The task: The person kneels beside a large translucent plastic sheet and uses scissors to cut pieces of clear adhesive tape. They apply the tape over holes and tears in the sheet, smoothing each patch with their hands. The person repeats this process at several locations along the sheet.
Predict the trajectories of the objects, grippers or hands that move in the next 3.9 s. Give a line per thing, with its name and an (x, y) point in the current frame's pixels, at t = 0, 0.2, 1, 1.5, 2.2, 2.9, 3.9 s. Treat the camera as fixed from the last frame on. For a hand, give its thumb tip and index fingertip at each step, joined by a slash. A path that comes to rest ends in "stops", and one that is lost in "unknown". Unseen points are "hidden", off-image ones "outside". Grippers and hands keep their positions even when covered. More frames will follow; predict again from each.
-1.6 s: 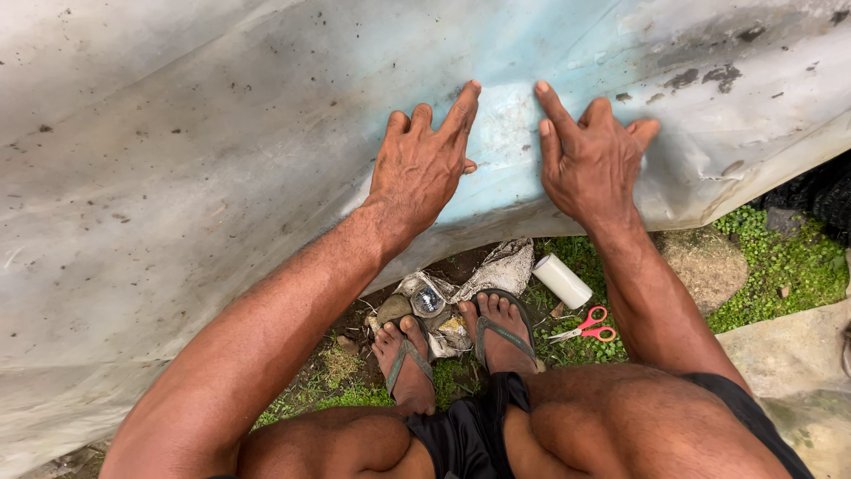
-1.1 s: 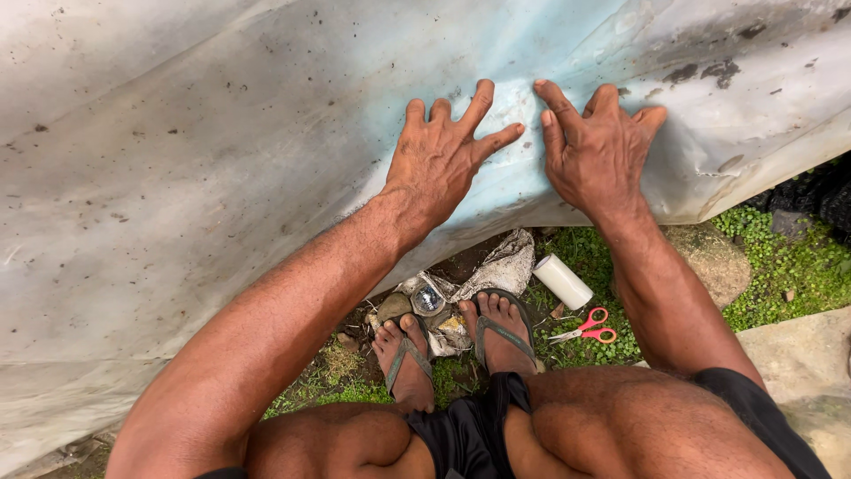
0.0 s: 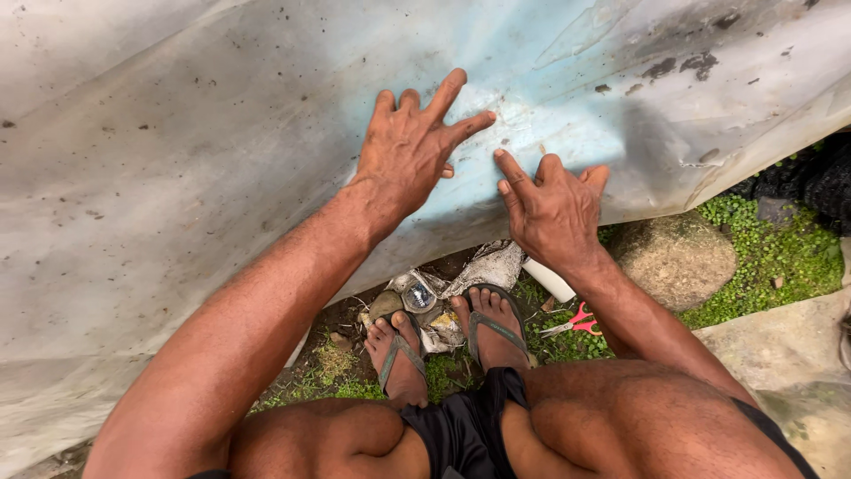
left hand: (444, 171)/(491, 116) (443, 170)/(489, 117) (432, 182)/(462, 158) (435, 193)/(465, 166) (451, 193)/(464, 163) (465, 182)/(460, 163) (495, 147)/(491, 73)
right hand: (513, 183)/(509, 153) (526, 172)/(526, 142) (493, 152)/(515, 155) (471, 132)/(502, 138) (453, 117)/(504, 118) (517, 103)/(563, 117) (501, 50)/(536, 82)

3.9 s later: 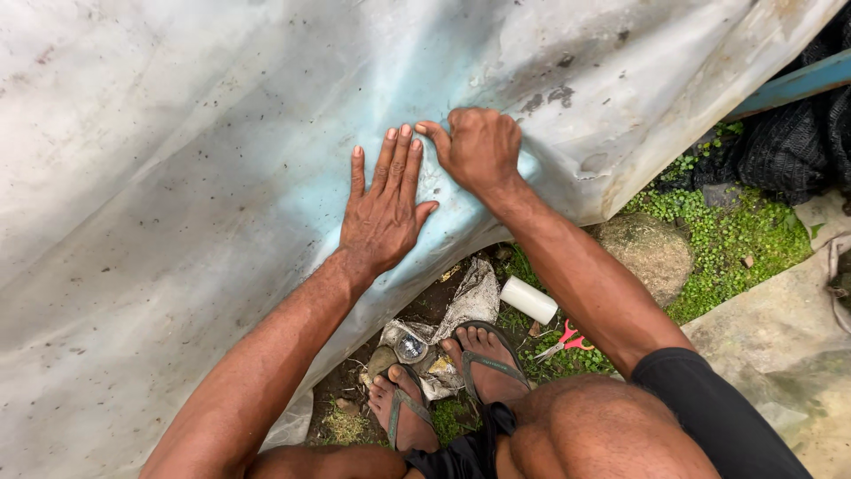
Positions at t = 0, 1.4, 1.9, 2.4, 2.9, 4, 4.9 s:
large translucent plastic sheet: (273, 173) (273, 173) (273, 173) (295, 195) (296, 189) (269, 193) (178, 237)
left hand: (436, 204)/(415, 144) (407, 356)/(390, 344) (403, 334)/(428, 324) (463, 329)/(431, 306) (438, 275)/(443, 289) (430, 297)/(432, 312) (399, 254)/(412, 278)
right hand: (419, 124)/(457, 142) (534, 304)/(536, 284) (511, 280)/(513, 258) (481, 271)/(479, 262) (582, 304)/(680, 271) (605, 147)/(621, 137) (589, 219)/(539, 215)

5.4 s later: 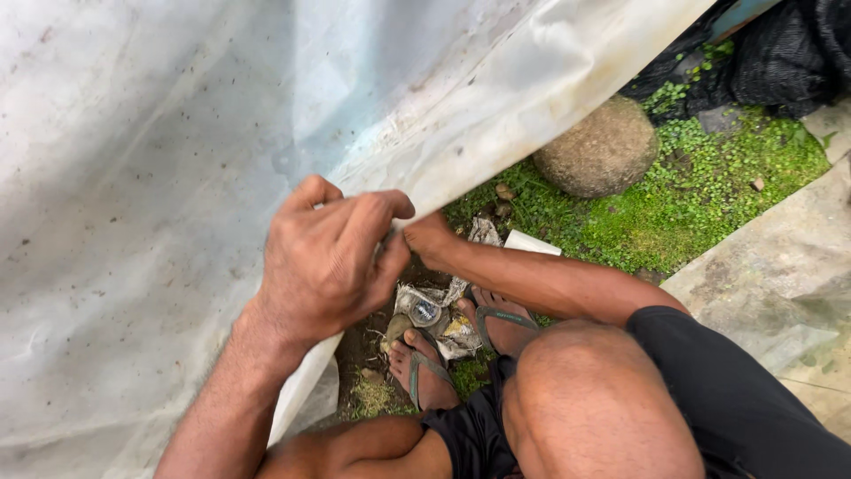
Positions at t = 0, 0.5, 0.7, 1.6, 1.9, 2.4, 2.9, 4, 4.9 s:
roll of clear tape: (532, 245) (532, 245) (532, 245) (532, 245) (532, 245) (532, 245) (532, 245) (532, 245) (543, 265)
large translucent plastic sheet: (226, 160) (265, 151) (263, 157) (289, 134) (288, 131) (260, 139) (269, 158) stops
blue plastic lid: hidden (354, 149) (356, 133) (607, 137) (596, 137) (598, 148) stops
left hand: (384, 224)/(398, 214) (462, 298)/(495, 293) (470, 357)/(500, 322) (475, 245)/(520, 189) (481, 242)/(519, 186) (535, 251)/(494, 242) (263, 358)/(320, 313) (196, 428)/(222, 420) (148, 424)/(182, 387)
right hand: (379, 213)/(379, 205) (453, 229)/(441, 222) (497, 203)/(479, 191) (657, 146)/(654, 146) (624, 139)/(662, 145) (643, 205)/(634, 234) (536, 306)/(535, 334) (584, 294)/(572, 285) (534, 280)/(554, 245)

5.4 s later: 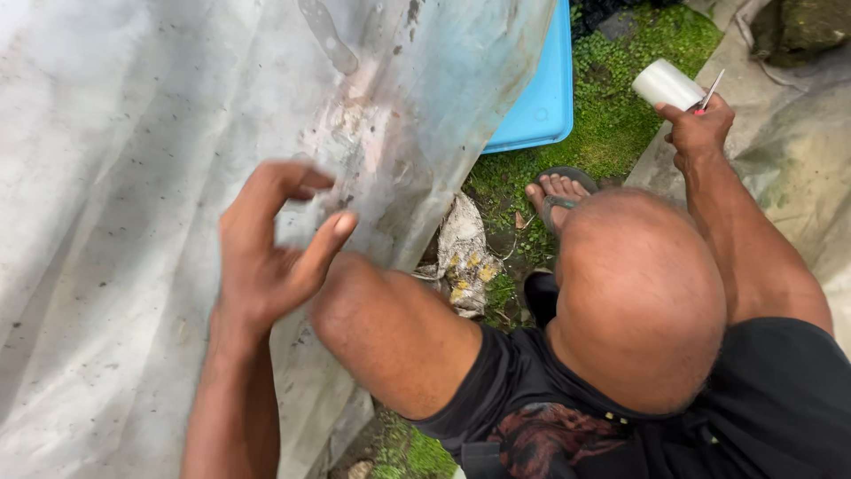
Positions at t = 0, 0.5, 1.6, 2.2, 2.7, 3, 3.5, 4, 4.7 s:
roll of clear tape: (669, 88) (685, 71) hidden hidden hidden (654, 105) stops
red-handled scissors: (705, 100) (658, 58) outside (626, 22) (540, 59) (529, 61) (551, 74) (586, 57) (682, 83)
large translucent plastic sheet: (219, 173) (219, 173) (314, 200) (330, 218) (331, 243) (328, 245) (330, 247) (289, 244) (289, 244)
left hand: (350, 217)/(319, 189) (456, 53)/(450, 1) outside (503, 24)/outside (503, 86)/(500, 38) (503, 113)/(486, 63) (518, 127)/(502, 74) (515, 115)/(497, 73) (650, 151)/(622, 159)
right hand: (654, 97)/(681, 82) (642, 44)/(633, 49) outside (591, 24)/(612, 25) (536, 61)/(525, 42) (529, 66)/(519, 45) (552, 82)/(545, 60) (575, 53)/(578, 47) (659, 127)/(680, 82)

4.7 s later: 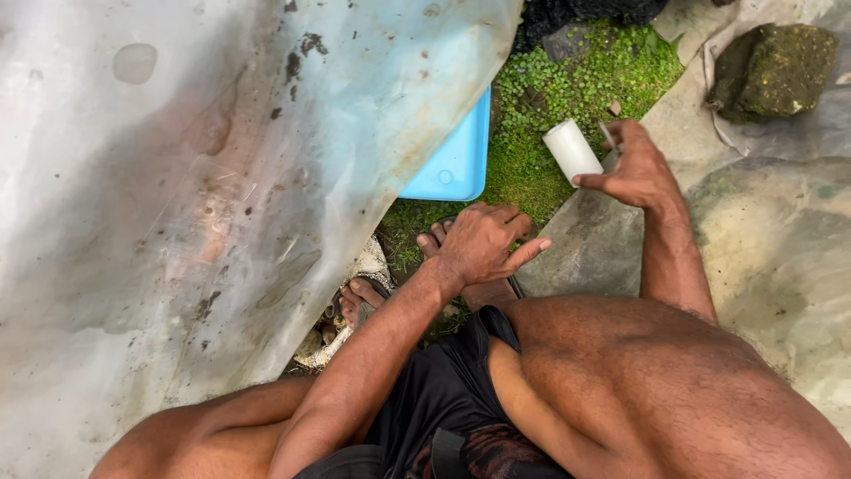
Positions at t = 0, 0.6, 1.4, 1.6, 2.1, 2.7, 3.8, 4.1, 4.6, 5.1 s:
roll of clear tape: (573, 152) (579, 155) (490, 31) (474, 26) (456, 199) outside outside outside outside outside
red-handled scissors: (610, 137) (619, 116) outside outside (527, 55) (373, 300) (334, 360) (352, 349) (417, 323) (570, 262)
left hand: (546, 245)/(523, 234) (423, 295)/(440, 250) (247, 442)/(264, 386) (275, 454)/(282, 402) outside outside outside/(256, 468) outside/(277, 444) outside/(229, 454) outside
right hand: (579, 180)/(613, 127) (576, 157)/(584, 120) (539, 7)/outside outside (507, 135)/(442, 82) (331, 357)/(267, 280) (397, 422)/(319, 374) (415, 403)/(342, 337) (434, 373)/(321, 301) (477, 287)/(507, 278)

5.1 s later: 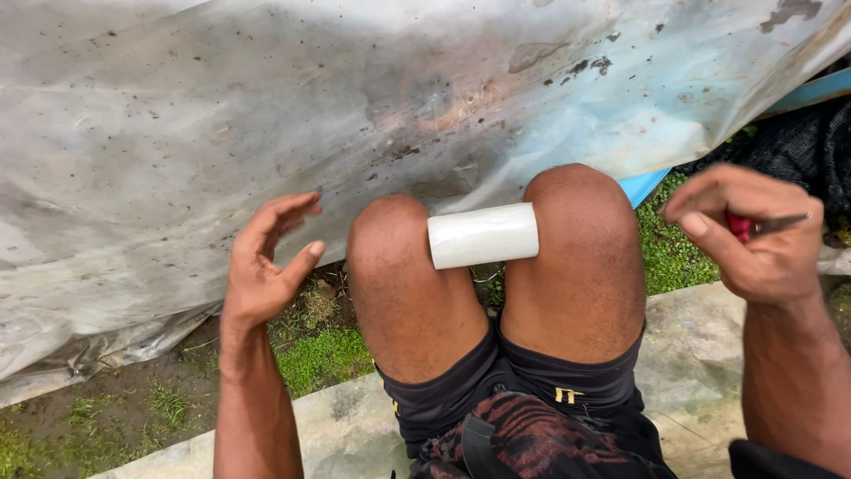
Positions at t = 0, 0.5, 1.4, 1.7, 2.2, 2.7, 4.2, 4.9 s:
roll of clear tape: (483, 236) (480, 229) (482, 215) (479, 209) (468, 213) (468, 216) (466, 224) (461, 231)
red-handled scissors: (755, 226) (539, 154) (520, 123) (533, 133) (566, 150) (578, 138) (636, 134) (631, 256)
left hand: (326, 241)/(314, 190) (452, 215)/(452, 191) (451, 186)/(440, 186) (445, 179)/(437, 177) (435, 184)/(426, 183) (436, 180)/(425, 154) (447, 190)/(505, 173) (458, 195)/(510, 185)
right hand: (672, 218)/(682, 232) (523, 209)/(524, 190) (507, 182)/(523, 178) (522, 177)/(525, 166) (535, 185)/(534, 171) (534, 178)/(537, 164) (618, 167)/(622, 99) (645, 252)/(645, 234)

